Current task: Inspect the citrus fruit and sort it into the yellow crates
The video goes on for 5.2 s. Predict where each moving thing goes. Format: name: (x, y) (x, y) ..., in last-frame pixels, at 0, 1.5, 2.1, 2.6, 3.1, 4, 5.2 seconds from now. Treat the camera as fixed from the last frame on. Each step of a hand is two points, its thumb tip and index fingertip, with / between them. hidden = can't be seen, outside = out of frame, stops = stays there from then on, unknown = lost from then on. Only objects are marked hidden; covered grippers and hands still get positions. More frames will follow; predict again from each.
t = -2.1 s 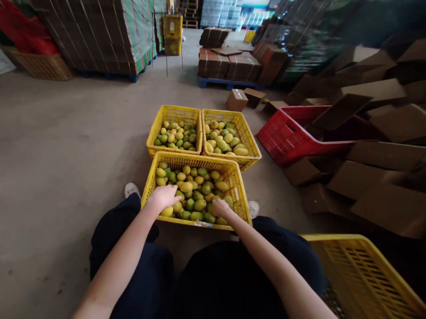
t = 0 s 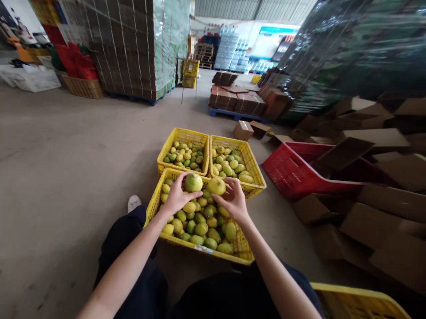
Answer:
large pale green citrus fruit: (193, 183) (195, 200) (203, 191) (205, 192) (200, 197) (202, 191) (198, 194)
round yellow citrus fruit: (216, 186) (213, 203) (220, 190) (222, 189) (219, 193) (223, 192) (217, 199)
left hand: (203, 193)/(193, 176) (191, 187)/(203, 202) (210, 202)/(200, 183) (202, 190)/(201, 183) (199, 188)/(205, 188) (200, 188)/(200, 188) (200, 185)/(201, 191)
right hand: (212, 195)/(221, 183) (214, 190)/(210, 203) (215, 197)/(225, 186) (228, 190)/(222, 180) (223, 191)/(217, 183) (226, 189)/(224, 187) (221, 192)/(215, 194)

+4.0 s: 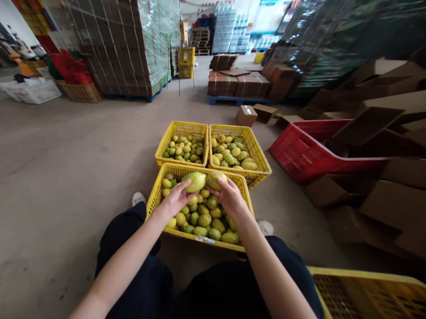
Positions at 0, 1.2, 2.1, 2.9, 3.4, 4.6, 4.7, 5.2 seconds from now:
large pale green citrus fruit: (194, 182) (190, 185) (198, 193) (218, 187) (214, 181) (215, 180) (215, 180) (211, 181)
round yellow citrus fruit: (216, 180) (208, 188) hidden (199, 188) (195, 180) (195, 178) stops
left hand: (192, 179)/(193, 178) (189, 175)/(194, 181) (196, 182)/(198, 184) (206, 200)/(202, 179) (197, 190)/(197, 171) (198, 191)/(190, 171) (197, 189)/(192, 169) (197, 185)/(194, 171)
right hand: (217, 177)/(217, 176) (211, 181)/(207, 183) (198, 186)/(191, 190) (226, 181)/(209, 180) (203, 188)/(214, 171) (207, 187)/(217, 175) (208, 186)/(216, 174) (214, 178)/(213, 175)

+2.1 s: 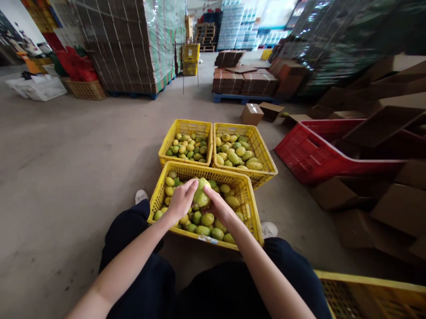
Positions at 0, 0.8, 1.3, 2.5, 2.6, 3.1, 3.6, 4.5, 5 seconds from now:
large pale green citrus fruit: (202, 192) (223, 187) (219, 180) (220, 179) (220, 179) (216, 180) (214, 183) (210, 186) (208, 187)
round yellow citrus fruit: hidden (203, 188) (199, 179) (199, 177) (200, 177) (198, 175) (197, 176) (193, 177) (191, 177)
left hand: (200, 181)/(202, 183) (210, 200)/(207, 178) (202, 189)/(202, 170) (202, 190)/(194, 170) (202, 188)/(196, 168) (201, 184)/(198, 169) (194, 175)/(193, 172) (199, 179)/(193, 172) (190, 173)/(193, 171)
right hand: (203, 185)/(195, 188) (232, 180)/(214, 179) (208, 188)/(218, 170) (212, 186)/(222, 174) (213, 185)/(221, 173) (220, 177)/(217, 174) (219, 179)/(219, 180) (209, 184)/(210, 179) (210, 184)/(209, 181)

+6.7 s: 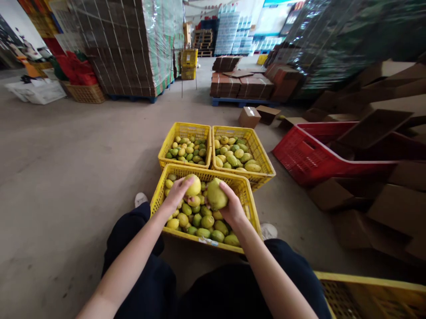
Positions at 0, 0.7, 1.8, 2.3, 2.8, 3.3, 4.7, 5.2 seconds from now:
large pale green citrus fruit: (216, 194) (243, 188) (202, 224) (232, 156) hidden hidden hidden hidden
round yellow citrus fruit: (192, 185) (211, 201) hidden hidden hidden hidden hidden hidden
large yellow-green citrus fruit: hidden hidden hidden hidden hidden hidden (254, 201) (243, 199)
left hand: (194, 177)/(197, 183) (208, 189)/(215, 198) (196, 185)/(196, 185) (192, 182)/(194, 183) (184, 203)/(181, 199) (166, 202)/(164, 199) unknown
right hand: (218, 181)/(213, 185) (248, 176)/(238, 176) (196, 214)/(200, 217) (228, 152)/(231, 150) (219, 229)/(220, 220) (203, 226)/(206, 215) (262, 184)/(255, 187) (248, 183)/(245, 186)

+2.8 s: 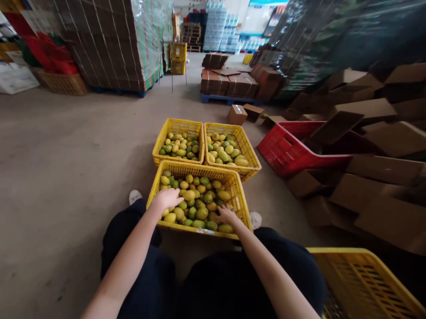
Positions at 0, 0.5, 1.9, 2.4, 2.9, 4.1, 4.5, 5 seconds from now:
large yellow-green citrus fruit: hidden hidden (248, 192) (238, 191) (226, 189) (236, 185) (236, 186) (230, 184)
small green and pale yellow citrus fruit: hidden hidden hidden hidden (207, 183) (216, 180) (216, 184) (211, 180)
left hand: (183, 198)/(179, 194) (165, 197)/(162, 195) unknown
right hand: (214, 219)/(214, 211) (199, 218)/(201, 208) (255, 177)/(249, 179) (242, 176)/(240, 179) (230, 175)/(228, 179) (244, 174)/(236, 176) (241, 182)/(234, 177) (237, 182)/(232, 171)

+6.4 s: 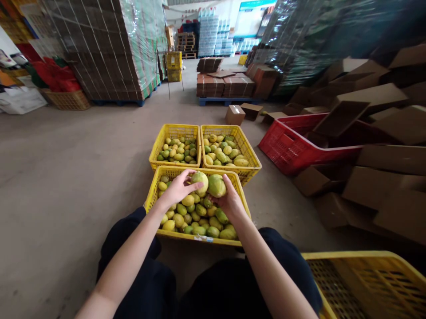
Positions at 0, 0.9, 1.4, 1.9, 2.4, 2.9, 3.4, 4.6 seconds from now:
small green and pale yellow citrus fruit: (199, 183) (201, 177) (198, 178) (198, 179) (198, 181) (196, 176) (191, 178) (190, 180)
left hand: (205, 184)/(199, 175) (206, 187)/(204, 170) (205, 181)/(204, 167) (203, 178)/(200, 168) (199, 171)/(195, 174) (190, 170)/(199, 164) (187, 166)/(196, 173) (185, 168)/(193, 170)
right hand: (221, 173)/(213, 180) (211, 185)/(223, 171) (210, 186)/(221, 172) (209, 187)/(221, 175) (215, 179)/(215, 178) (224, 177)/(221, 176) (229, 174)/(221, 177) (222, 174)/(214, 180)

